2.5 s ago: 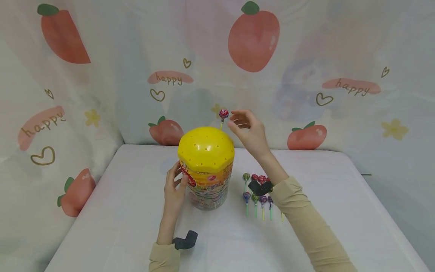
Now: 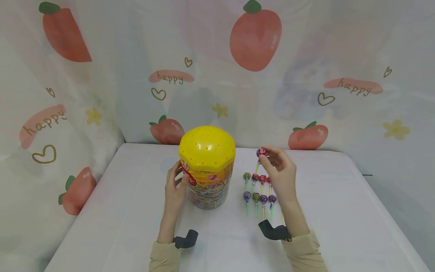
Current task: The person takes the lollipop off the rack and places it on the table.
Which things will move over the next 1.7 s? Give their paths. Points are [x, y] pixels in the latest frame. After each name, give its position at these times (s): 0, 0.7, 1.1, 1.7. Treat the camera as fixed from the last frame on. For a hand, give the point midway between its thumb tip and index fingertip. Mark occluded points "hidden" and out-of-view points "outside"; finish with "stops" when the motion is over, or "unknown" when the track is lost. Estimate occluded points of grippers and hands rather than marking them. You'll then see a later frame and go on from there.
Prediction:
red-wrapped lollipop with yellow stick: [262, 153] [266, 175] [270, 179] [286, 192]
right hand: [269, 152] [274, 172] [276, 177] [293, 189]

